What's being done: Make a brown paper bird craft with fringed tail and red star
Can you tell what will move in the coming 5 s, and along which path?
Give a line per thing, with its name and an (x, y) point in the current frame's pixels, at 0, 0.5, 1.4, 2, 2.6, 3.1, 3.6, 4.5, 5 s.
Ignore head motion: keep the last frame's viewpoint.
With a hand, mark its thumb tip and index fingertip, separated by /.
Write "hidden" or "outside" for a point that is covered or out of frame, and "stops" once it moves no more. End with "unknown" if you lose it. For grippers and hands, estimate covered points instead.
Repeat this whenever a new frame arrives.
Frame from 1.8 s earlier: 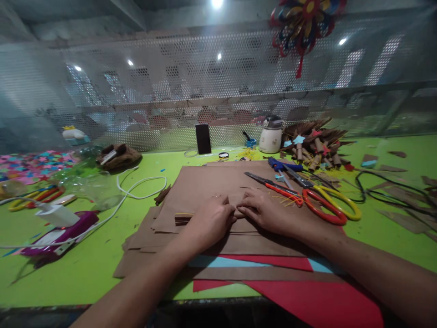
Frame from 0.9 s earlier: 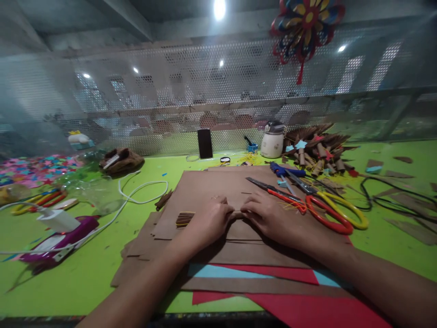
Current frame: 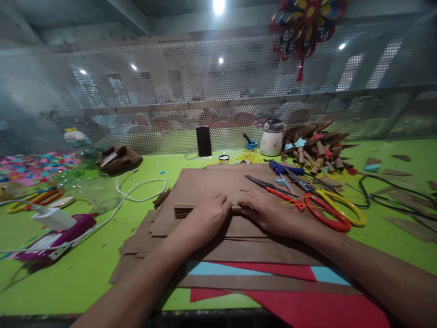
brown fringed paper bundle with yellow string: (222, 210) (222, 217) (238, 184) (245, 174) (242, 180) (220, 173) (215, 171) (227, 176) (226, 179)
left hand: (230, 211)/(229, 213) (238, 219)/(233, 221) (235, 207)/(239, 212) (258, 185)/(265, 176) (249, 181)/(255, 180) (222, 171)/(227, 169) (220, 170)/(226, 168) (231, 177)/(236, 173) (231, 178)/(238, 178)
right hand: (244, 211)/(241, 212) (250, 221)/(244, 220) (256, 195)/(265, 207) (265, 191)/(261, 207) (259, 191)/(253, 204) (256, 202)/(252, 211) (254, 199)/(255, 220) (250, 206)/(249, 214) (251, 205)/(253, 217)

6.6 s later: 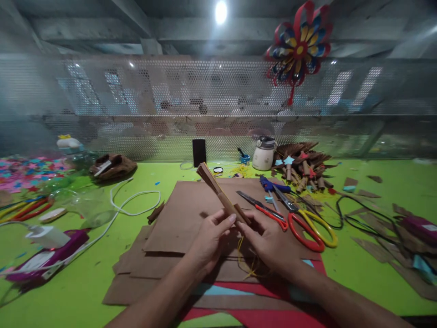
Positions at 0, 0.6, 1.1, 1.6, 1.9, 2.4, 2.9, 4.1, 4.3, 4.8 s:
brown fringed paper bundle with yellow string: (229, 209) (231, 206) (229, 206) (221, 205) (219, 202) (224, 203) (225, 207) (219, 205) stops
blue hot glue gun: (270, 185) (270, 185) (270, 185) (270, 185) (270, 185) (270, 185) (270, 185) (266, 185) (265, 184) (277, 161)
left hand: (238, 218)/(242, 210) (238, 218)/(244, 210) (237, 217)/(244, 212) (230, 210)/(237, 209) (228, 208)/(233, 203) (233, 209)/(235, 206) (230, 208)/(232, 205) (225, 207)/(228, 203) stops
right hand: (240, 225)/(236, 220) (243, 223)/(236, 219) (239, 223)/(229, 218) (235, 219)/(225, 214) (232, 216)/(224, 213) (236, 217)/(229, 215) (266, 188)/(265, 194) (270, 187)/(269, 183) (270, 186)/(269, 183) (275, 166)/(275, 163)

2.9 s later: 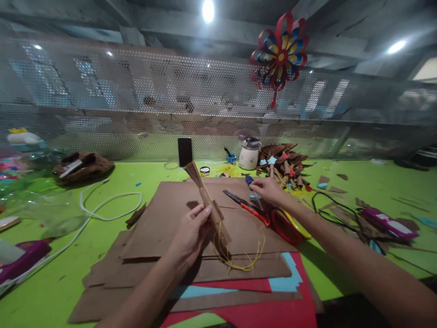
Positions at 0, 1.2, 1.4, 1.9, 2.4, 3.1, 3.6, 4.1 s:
brown fringed paper bundle with yellow string: (210, 208) (204, 206) (204, 205) (203, 206) (197, 205) (206, 204) (213, 209) (213, 208)
blue hot glue gun: (251, 182) (250, 185) (250, 184) (261, 162) (247, 185) (256, 201) stops
left hand: (215, 209)/(217, 206) (210, 208)/(213, 204) (209, 208)/(214, 203) (209, 208)/(214, 205) (202, 204)/(209, 202) (210, 206)/(216, 200) (217, 212)/(221, 207) (216, 212)/(222, 205)
right hand: (250, 188)/(249, 193) (254, 187)/(254, 183) (255, 187)/(254, 183) (259, 167)/(259, 164) (254, 187)/(249, 201) (267, 209)/(265, 225) (265, 210)/(263, 225) (263, 210)/(266, 225)

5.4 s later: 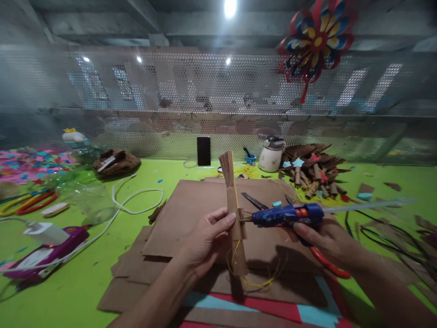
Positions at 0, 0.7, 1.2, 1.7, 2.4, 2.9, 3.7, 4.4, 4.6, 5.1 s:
right hand: (291, 227)/(292, 239) (289, 222)/(292, 239) (291, 230)/(287, 238) (289, 221)/(295, 238) (290, 221)/(296, 237) (290, 223)/(291, 236) (291, 230)/(282, 232) (291, 232)/(294, 246) stops

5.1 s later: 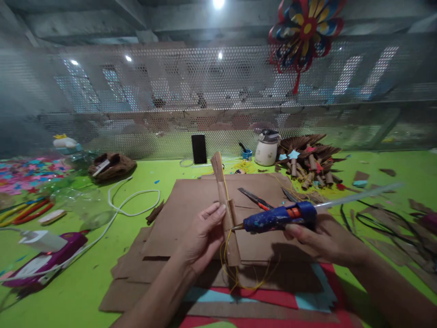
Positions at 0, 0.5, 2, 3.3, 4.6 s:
brown fringed paper bundle with yellow string: (226, 209) (227, 209) (227, 209) (212, 199) (213, 210)
blue hot glue gun: (281, 218) (280, 218) (279, 215) (265, 210) (268, 210)
left hand: (231, 210)/(234, 204) (232, 211)/(236, 205) (230, 210)/(235, 205) (219, 206)/(217, 198) (229, 217)/(223, 212)
right hand: (283, 227)/(287, 238) (283, 227)/(291, 239) (282, 225)/(285, 235) (275, 212)/(265, 202) (232, 230)/(229, 228)

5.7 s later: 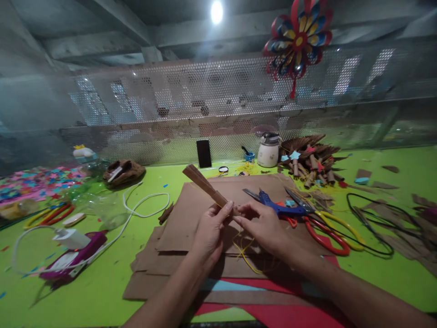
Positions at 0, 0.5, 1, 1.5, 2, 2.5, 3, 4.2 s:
brown fringed paper bundle with yellow string: (227, 206) (227, 207) (233, 202) (229, 204) (220, 205) (221, 199) (219, 201) (225, 202)
left hand: (233, 205)/(234, 204) (234, 205)/(234, 207) (234, 206)/(237, 205) (233, 205)/(236, 207) (216, 196)/(219, 197) (224, 201)/(227, 198) (225, 201)/(227, 206) (226, 198)/(230, 197)
right hand: (236, 218)/(236, 216) (237, 218)/(239, 219) (238, 213)/(236, 216) (237, 214)/(227, 220) (234, 226)/(230, 227) (230, 221)/(233, 229) (232, 223)/(225, 236) (233, 223)/(236, 232)

